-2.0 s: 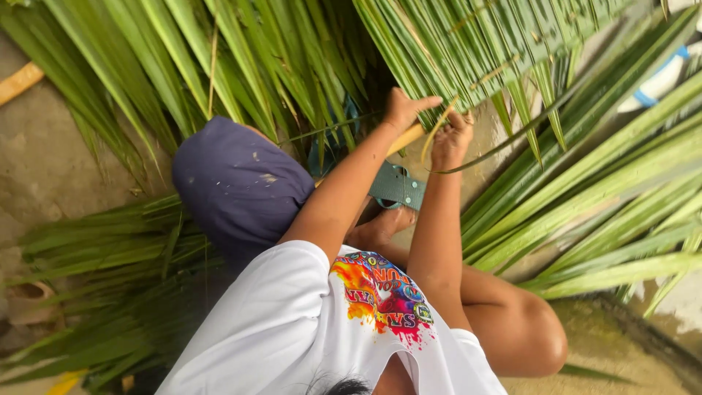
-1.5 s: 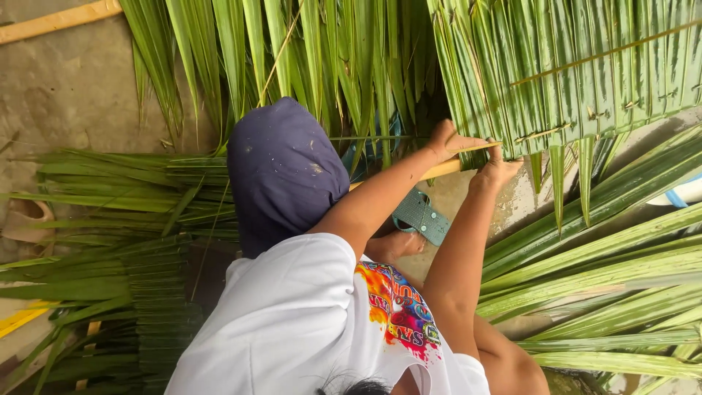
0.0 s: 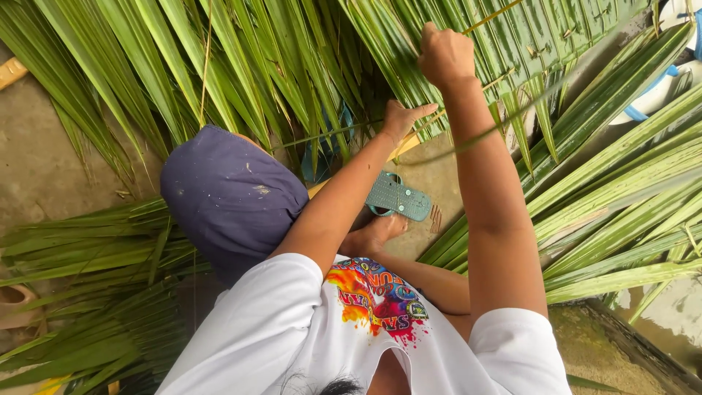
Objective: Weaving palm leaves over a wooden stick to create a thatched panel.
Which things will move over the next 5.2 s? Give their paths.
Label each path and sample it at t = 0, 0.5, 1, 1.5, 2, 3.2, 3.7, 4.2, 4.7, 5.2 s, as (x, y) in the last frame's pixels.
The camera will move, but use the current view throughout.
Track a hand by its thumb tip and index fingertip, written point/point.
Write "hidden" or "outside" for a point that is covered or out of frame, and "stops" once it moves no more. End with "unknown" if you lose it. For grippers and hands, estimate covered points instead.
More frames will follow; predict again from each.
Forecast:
woven palm leaf panel: (499, 38) (500, 25) (503, 27) (506, 32) (514, 62) (468, 75) (468, 72) (495, 60) (466, 80) (469, 80)
flat wooden stick: (406, 145) (411, 148) (412, 146) (413, 145) (415, 152) (418, 149) stops
thin stitching strip: (483, 134) (519, 131) (560, 115) (541, 122) (517, 130) (431, 137) (406, 164) (485, 173) (489, 104) (347, 182)
left hand: (434, 105)/(404, 113) (434, 107)/(412, 121) (437, 105)/(408, 120) (441, 103)/(414, 117) (439, 110)/(416, 125) (441, 103)/(428, 120) (445, 110)/(420, 124) (441, 115)/(413, 129) (443, 109)/(416, 123) (445, 112)/(422, 127)
right hand: (438, 48)/(435, 46) (390, 21)/(391, 4) outside unknown

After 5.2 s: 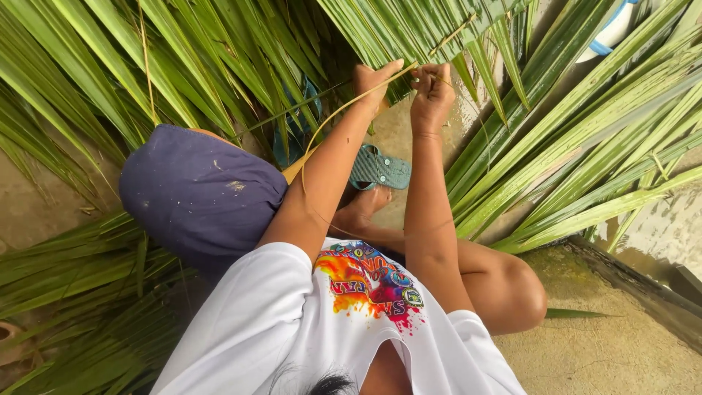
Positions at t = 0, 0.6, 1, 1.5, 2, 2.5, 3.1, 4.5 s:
woven palm leaf panel: (417, 22) (416, 25) (411, 24) (397, 25) (391, 25) (386, 26) (389, 29) (425, 19)
flat wooden stick: (381, 109) (381, 110) (380, 109) (369, 98) (364, 103) (361, 103) (363, 105) (368, 107)
thin stitching strip: (307, 154) (299, 194) (317, 165) (362, 73) (310, 97) (305, 105) (305, 111) (335, 111)
left hand: (398, 62)/(377, 82) (399, 63)/(379, 84) (398, 62)/(373, 76) (390, 46)/(366, 65) (391, 48)/(367, 66) (384, 50)/(359, 68) (390, 50)/(382, 67) (392, 57)/(372, 73)
right hand: (422, 70)/(422, 71) (422, 72)/(419, 72) (412, 67)/(413, 67) (406, 80)/(415, 69) (384, 86)/(389, 88) (397, 76)/(396, 75) (392, 74)/(392, 73) (385, 101)/(381, 95)

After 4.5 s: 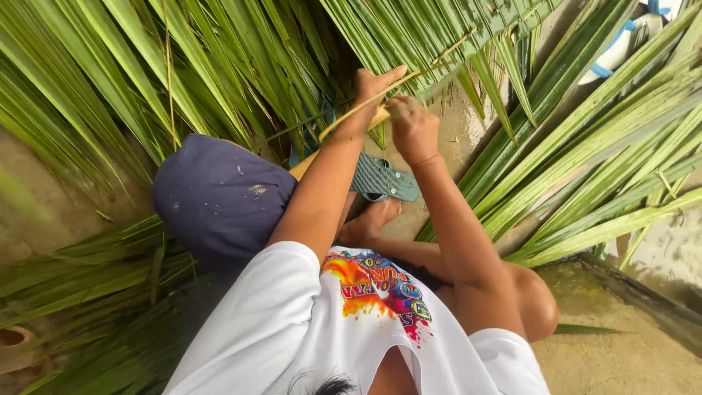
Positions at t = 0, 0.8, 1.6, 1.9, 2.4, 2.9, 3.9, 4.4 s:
woven palm leaf panel: (433, 33) (447, 6) outside outside outside outside (411, 21) (393, 27)
flat wooden stick: (377, 116) (377, 112) (367, 111) (366, 109) (366, 113) (369, 112) (392, 104) (372, 129)
thin stitching strip: (346, 116) (439, 134) (408, 47) (405, 29) (446, 78) (439, 88) (416, 59) (445, 46)
left hand: (401, 69)/(382, 84) (397, 61)/(372, 79) (379, 39)/(362, 61) (377, 38)/(360, 60) (379, 42)/(370, 63) (379, 44)/(357, 59) (406, 58)/(402, 71) (395, 78)/(385, 90)
right hand: (395, 108)/(390, 102) (647, 66)/(644, 55) outside (379, 8)/(379, 5) outside (369, 16)/(369, 13) (377, 116)/(379, 108) (409, 80)/(394, 105)

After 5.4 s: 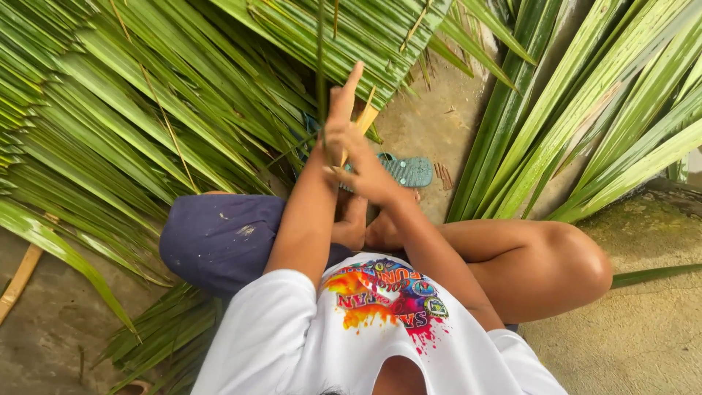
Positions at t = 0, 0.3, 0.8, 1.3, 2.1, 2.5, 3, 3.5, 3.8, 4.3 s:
woven palm leaf panel: (351, 35) (355, 33) (366, 19) outside outside (395, 1) (411, 17) outside outside outside
flat wooden stick: (366, 118) (366, 118) (380, 116) (387, 37) (395, 52) (396, 54) (398, 70) (371, 93) (390, 100) (390, 100)
thin stitching strip: (320, 66) (445, 29) stops
left hand: (360, 68)/(345, 98) (355, 93)/(366, 136) (379, 117)/(375, 129) (387, 30)/(380, 60) (375, 82)/(378, 92) (379, 79)/(382, 91) (377, 100)/(379, 114) (356, 99)/(360, 106) (362, 83)/(354, 96) (374, 118)/(370, 125)
right hand: (327, 172)/(324, 150) (415, 74)/(413, 67) (416, 58)/(414, 52) outside (390, 65)/(396, 64) (397, 58)/(396, 57) (392, 85)/(392, 80) (461, 69)/(447, 82) (631, 98)/(626, 105) (571, 179)/(573, 179)

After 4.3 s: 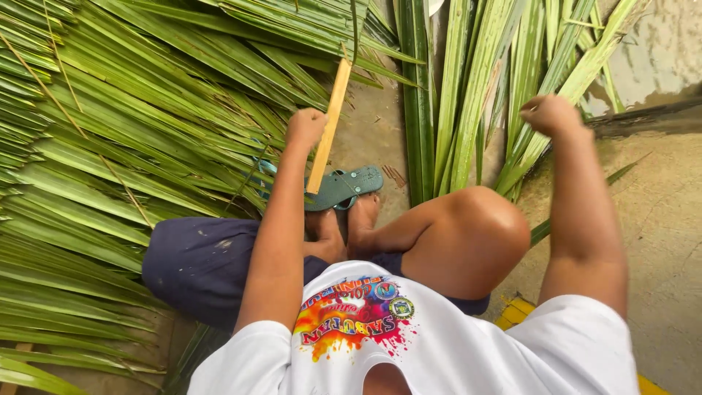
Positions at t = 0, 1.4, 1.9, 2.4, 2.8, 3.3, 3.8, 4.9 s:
long green palm leaf: hidden (273, 100) (307, 133) (313, 121) (314, 122) (313, 116) (321, 106) (345, 91)
long green palm leaf: hidden hidden (474, 101) (469, 89) (464, 94) (463, 18) (330, 93) (346, 77)
left hand: (325, 118)/(324, 126) (295, 117)/(303, 85) (288, 117)/(293, 113) (289, 107)/(295, 98) (302, 112)/(307, 109) (306, 99)/(301, 99) (316, 94)/(314, 99) (306, 66)/(300, 78)
right hand: (520, 116)/(523, 116) (394, 112)/(381, 94) (483, 59)/(492, 50) (486, 78)/(486, 74) (473, 64)/(476, 51) (435, 98)/(439, 85) (354, 105)/(358, 104) (352, 80)/(353, 77)

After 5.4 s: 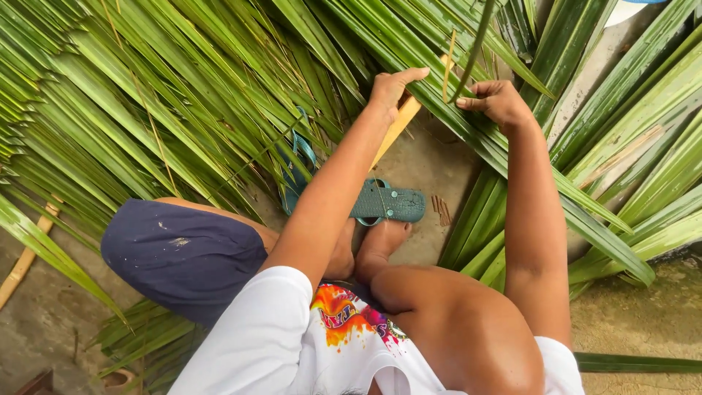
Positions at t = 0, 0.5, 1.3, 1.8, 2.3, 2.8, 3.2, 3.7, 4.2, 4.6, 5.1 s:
long green palm leaf: (450, 115) (453, 116) (455, 117) (447, 110) (448, 106) (470, 112) (468, 105) (474, 112) (473, 118) (470, 129) (462, 120)
long green palm leaf: (458, 97) (462, 98) (462, 97) (454, 90) (456, 87) (479, 98) (474, 93) (479, 102) (479, 108) (477, 116) (471, 104)
left hand: (421, 73)/(419, 79) (423, 57)/(416, 63) (421, 58)/(404, 67) (419, 63)/(413, 70) (423, 60)/(416, 67) (423, 60)/(417, 64) (422, 55)/(420, 68) (420, 59)/(415, 72) (421, 62)/(416, 72) (426, 64)/(420, 73) (426, 60)/(420, 69)
right hand: (460, 103)/(461, 99) (464, 105)/(467, 99) (461, 105)/(466, 101) (448, 91)/(458, 87) (451, 89)/(460, 87) (452, 89)/(466, 83) (458, 93)/(469, 67) (460, 92)/(474, 66) (457, 97)/(467, 77) (452, 93)/(455, 80) (452, 105)/(448, 82)

